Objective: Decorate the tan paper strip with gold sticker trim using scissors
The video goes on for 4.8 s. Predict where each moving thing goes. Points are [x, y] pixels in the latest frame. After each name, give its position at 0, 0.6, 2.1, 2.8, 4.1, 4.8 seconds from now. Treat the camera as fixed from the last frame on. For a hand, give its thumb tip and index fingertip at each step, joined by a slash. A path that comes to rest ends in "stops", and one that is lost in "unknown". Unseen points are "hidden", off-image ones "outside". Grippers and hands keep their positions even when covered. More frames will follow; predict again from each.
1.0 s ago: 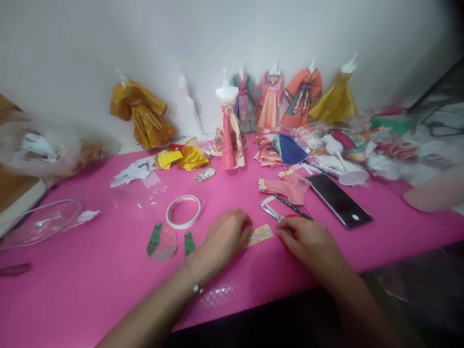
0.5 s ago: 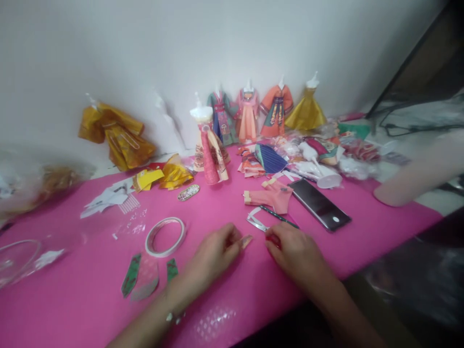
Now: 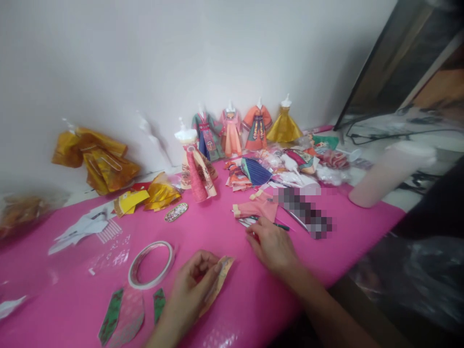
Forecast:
tan patterned paper strip: [217, 283] [218, 282] [220, 277] [224, 273] [229, 260] [229, 264]
red-handled scissors: [250, 227] [260, 230] stops
left hand: [225, 258]/[218, 269] [218, 259]/[220, 259] [227, 265]/[220, 290] [228, 269]/[222, 294] [229, 267]/[220, 293] [227, 273]/[225, 294]
right hand: [253, 235]/[249, 236] [223, 246]/[234, 257] [223, 258]/[229, 269] [221, 269]/[225, 276] [224, 256]/[225, 273] [229, 252]/[231, 270]

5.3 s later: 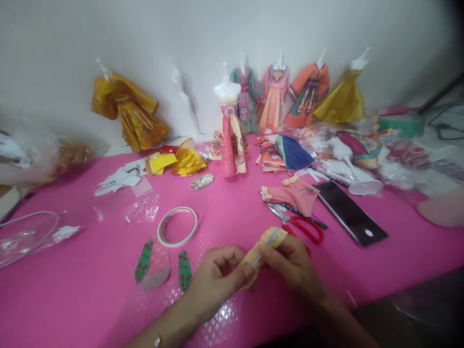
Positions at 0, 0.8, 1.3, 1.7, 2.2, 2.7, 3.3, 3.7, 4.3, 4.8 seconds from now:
left hand: [261, 267]/[249, 282] [261, 269]/[249, 284] [261, 268]/[251, 285] [261, 269]/[253, 284] [263, 276]/[253, 283] [266, 278]/[253, 285] [255, 273]/[247, 288] [267, 274]/[253, 285] [260, 266]/[249, 282] [263, 264]/[255, 282]
right hand: [259, 246]/[251, 265] [258, 249]/[254, 269] [255, 256]/[249, 271] [257, 255]/[249, 264] [259, 257]/[252, 268] [256, 260]/[251, 268] [267, 241]/[270, 254] [254, 257]/[260, 266] [267, 244]/[265, 265] [251, 261]/[248, 269]

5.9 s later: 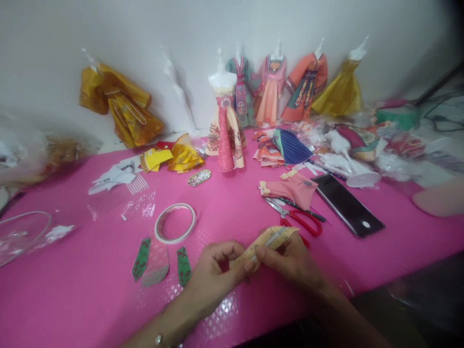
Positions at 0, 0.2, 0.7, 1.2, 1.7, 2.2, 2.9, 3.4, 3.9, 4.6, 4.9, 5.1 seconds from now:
right hand: [253, 251]/[250, 260] [254, 249]/[251, 260] [255, 249]/[252, 261] [249, 255]/[247, 264] [256, 246]/[248, 259] [256, 247]/[247, 259] [263, 237]/[262, 252] [252, 255]/[250, 260] [251, 256]/[249, 258] [248, 257]/[247, 259] stops

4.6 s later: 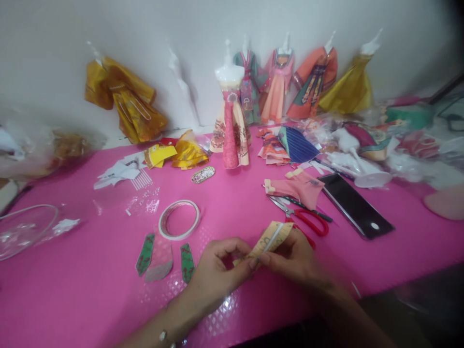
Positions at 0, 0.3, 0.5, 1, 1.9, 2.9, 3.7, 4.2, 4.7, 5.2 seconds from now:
tan patterned paper strip: [270, 241] [269, 240] [269, 241] [269, 241] [269, 242] [270, 242] [270, 244] [270, 244] [261, 242] [249, 235]
left hand: [265, 261]/[256, 267] [263, 258]/[253, 265] [263, 258]/[253, 265] [265, 257]/[253, 267] [261, 261]/[254, 268] [266, 262]/[252, 269] [265, 265]/[255, 271] [264, 264]/[255, 272] [261, 254]/[249, 265] [253, 241]/[248, 251]
right hand: [253, 255]/[252, 257] [254, 254]/[251, 255] [253, 254]/[250, 255] [254, 257]/[254, 256] [256, 256]/[255, 259] [256, 261]/[257, 262] [256, 270]/[257, 265] [256, 276]/[259, 265] unknown

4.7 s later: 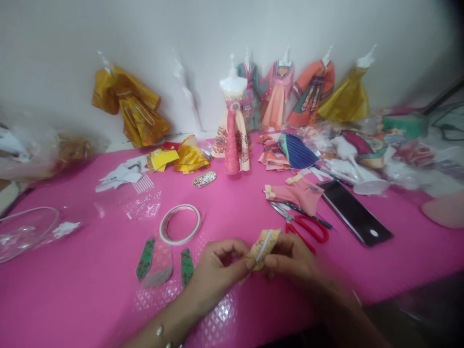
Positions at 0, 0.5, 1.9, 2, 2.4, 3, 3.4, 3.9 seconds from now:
tan patterned paper strip: [262, 248] [251, 241] [246, 249] [245, 248] [245, 242] [254, 242] [256, 237] [253, 242]
thin white tape backing strip: hidden [252, 242] [261, 249] [262, 246] [270, 232] [280, 229] [278, 226] [265, 230]
left hand: [263, 260]/[251, 271] [254, 247]/[250, 257] [242, 250]/[242, 254] [239, 250]/[240, 253] [234, 249]/[237, 251] [244, 261]/[246, 265] [249, 260]/[244, 260] [234, 255]/[230, 259]

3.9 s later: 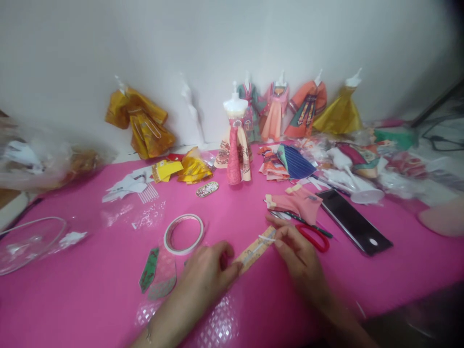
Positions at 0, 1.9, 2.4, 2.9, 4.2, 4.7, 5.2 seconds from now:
tan patterned paper strip: [255, 250] [245, 261] stops
thin white tape backing strip: [268, 239] [259, 255] [260, 254] [259, 254] [259, 252] [260, 252] [285, 231]
pink patterned fabric piece: [164, 274] [164, 274] [164, 274] [164, 274] hidden [161, 241] [165, 253]
right hand: [275, 237]/[276, 246] [264, 255]/[261, 248] [265, 252]/[263, 249] [266, 252]/[263, 251] [267, 251]/[265, 253] [267, 251]/[264, 254] [290, 235]/[287, 228]

